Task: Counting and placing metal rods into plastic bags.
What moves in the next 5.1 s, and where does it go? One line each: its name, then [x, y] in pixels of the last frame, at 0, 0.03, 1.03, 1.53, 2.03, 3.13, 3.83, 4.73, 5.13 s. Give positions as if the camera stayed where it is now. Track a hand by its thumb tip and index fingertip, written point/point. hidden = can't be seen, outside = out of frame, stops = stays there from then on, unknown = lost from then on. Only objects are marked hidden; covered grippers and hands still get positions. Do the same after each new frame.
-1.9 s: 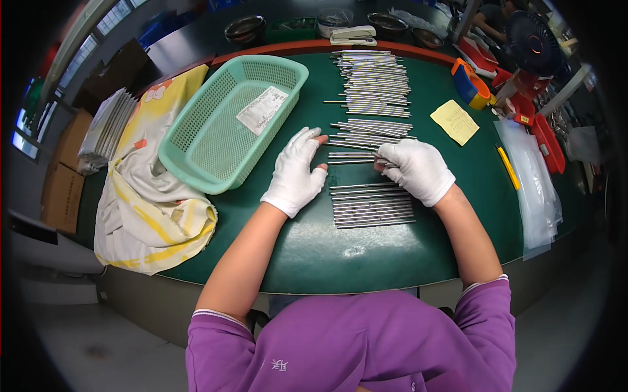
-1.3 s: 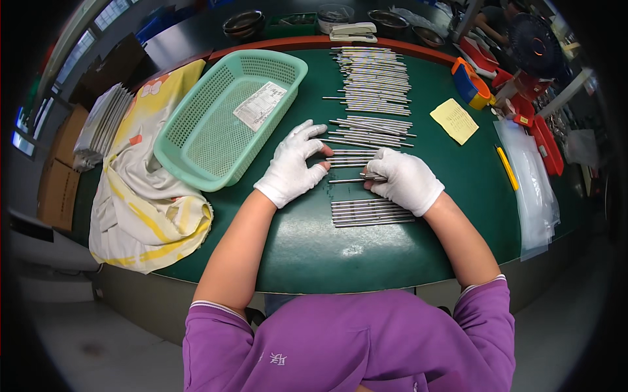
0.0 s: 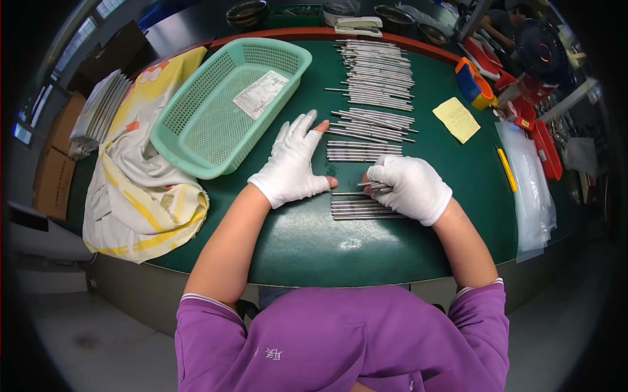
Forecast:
bundle of metal rods: [371, 201] [370, 201] [376, 178] [380, 205] [380, 213] [462, 150] [427, 188] [390, 190] [386, 191]
left hand: [334, 187]/[325, 122] [333, 186]/[324, 120] [339, 209]/[340, 135] [332, 181]/[329, 126] [322, 160]/[320, 122] [323, 174]/[319, 160] [344, 176]/[346, 150] [371, 212]/[376, 170] [375, 217]/[375, 171]
right hand: [374, 191]/[370, 183] [374, 194]/[370, 185] [376, 181]/[376, 168] [366, 218]/[364, 204] [364, 223]/[367, 210] [469, 133]/[454, 134] [430, 147]/[413, 156] [382, 208]/[402, 167] [385, 187]/[400, 154]

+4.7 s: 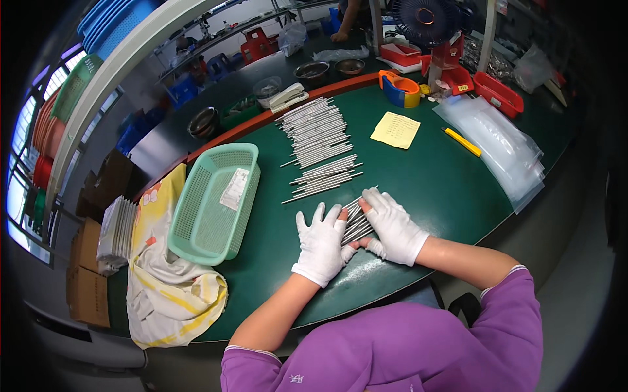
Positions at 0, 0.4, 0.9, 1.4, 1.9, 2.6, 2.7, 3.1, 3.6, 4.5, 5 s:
bundle of metal rods: [355, 221] [353, 224] [352, 232] [349, 234] [347, 232] [341, 233] [338, 231] [339, 230] [347, 231] [312, 228] [353, 232]
white printed paper slip: [234, 188] [234, 188] [234, 188] [234, 188] [234, 188] [234, 188] [234, 188] [234, 188] [234, 188] [242, 192] [264, 94]
left hand: [357, 245]/[345, 211] [362, 247]/[344, 212] [364, 250]/[341, 213] [362, 254]/[335, 216] [329, 234]/[314, 210] [328, 234]/[321, 214] [325, 229]/[320, 212] [335, 237]/[324, 211] [359, 252]/[330, 216] [358, 237]/[345, 215] [362, 245]/[338, 217]
right hand: [363, 238]/[363, 198] [357, 220]/[358, 188] [336, 183]/[326, 164] [339, 171]/[329, 151] [365, 190]/[346, 181] [348, 234]/[345, 205] [346, 228]/[343, 201] [344, 233]/[343, 200] [351, 200]/[344, 189] [249, 196]/[252, 169] [281, 89]/[280, 85]

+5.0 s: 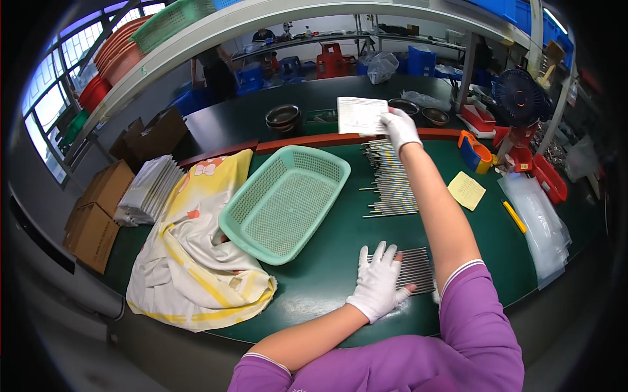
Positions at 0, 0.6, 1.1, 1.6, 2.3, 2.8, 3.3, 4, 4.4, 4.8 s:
bundle of metal rods: [407, 271] [403, 274] [402, 269] [397, 269] [403, 272] [396, 271] [385, 255] [393, 275] [396, 281] [390, 265]
white printed paper slip: [362, 116] [358, 157] stops
yellow paper note: [466, 190] [466, 190] [466, 190] [468, 190] [487, 206] stops
left hand: [411, 285]/[397, 254] [408, 285]/[395, 255] [391, 271]/[385, 240] [392, 281]/[385, 252] [382, 268]/[380, 246] [388, 280]/[385, 248] [380, 242]/[376, 214] [386, 292]/[385, 258] [389, 307]/[391, 269] [382, 267]/[380, 234]
right hand: [378, 117]/[376, 112] [380, 137]/[389, 128] [445, 222]/[429, 214] [446, 214]/[450, 198] [431, 239]/[415, 227] [492, 199]/[479, 191] [491, 198]/[475, 192] [487, 199]/[472, 193] stops

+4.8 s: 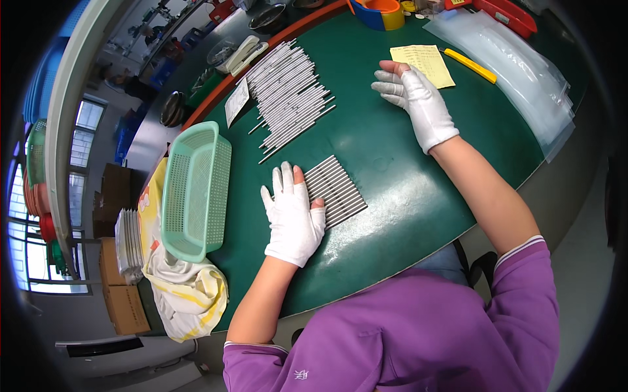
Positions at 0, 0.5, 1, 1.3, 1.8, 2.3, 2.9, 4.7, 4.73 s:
bundle of metal rods: [325, 195] [320, 189] [333, 210] [324, 222] [324, 218] [321, 207] [321, 194] hidden hidden
left hand: [317, 201]/[293, 169] [307, 183]/[286, 156] [328, 232]/[293, 197] [270, 233]/[241, 200] [251, 215]/[245, 193] [250, 213]/[253, 196] [247, 209]/[251, 195] [234, 209]/[252, 199] [234, 209]/[252, 199]
right hand: [403, 60]/[381, 65] [404, 56]/[386, 61] [376, 109]/[368, 83] [344, 231]/[329, 192] [343, 222]/[327, 178] [334, 192]/[315, 158] [321, 173]/[307, 141] unknown

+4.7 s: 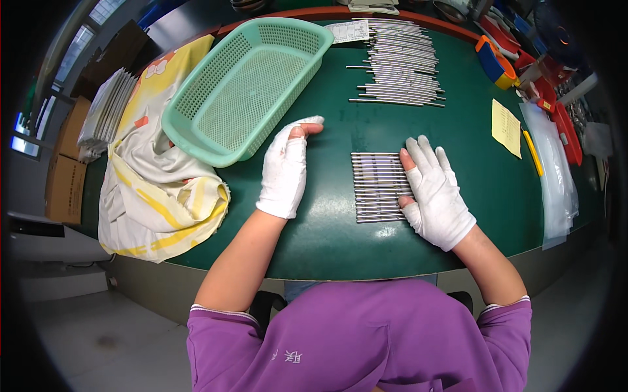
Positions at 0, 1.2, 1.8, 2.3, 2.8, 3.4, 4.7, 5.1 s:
bundle of metal rods: hidden [394, 175] [394, 172] [394, 182] [388, 194] [370, 198] [457, 251] [444, 295]

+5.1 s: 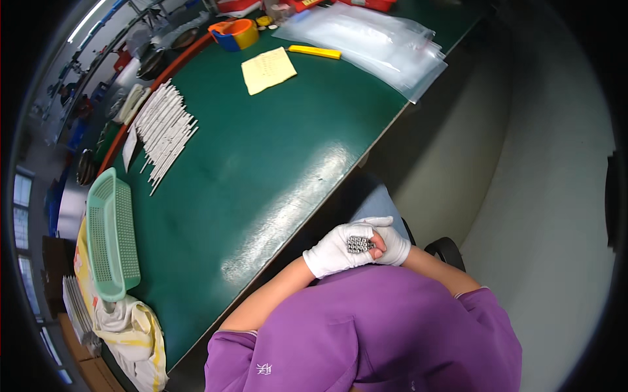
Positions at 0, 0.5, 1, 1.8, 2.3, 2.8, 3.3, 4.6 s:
bundle of metal rods: [360, 245] [391, 240] [399, 242] [345, 208] [278, 168] [213, 235] [247, 179] [379, 242]
left hand: [380, 256]/[380, 249] [400, 256]/[408, 248] [407, 256]/[414, 249] [298, 216]/[285, 196] [275, 212]/[238, 166] [239, 252]/[249, 268] [232, 237]/[190, 186] [392, 256]/[393, 249]
right hand: [354, 255]/[344, 237] [384, 254]/[384, 240] [392, 254]/[391, 244] [257, 221]/[244, 204] [251, 162]/[254, 159] [233, 225]/[197, 207] [229, 207]/[230, 200] [378, 251]/[376, 237]

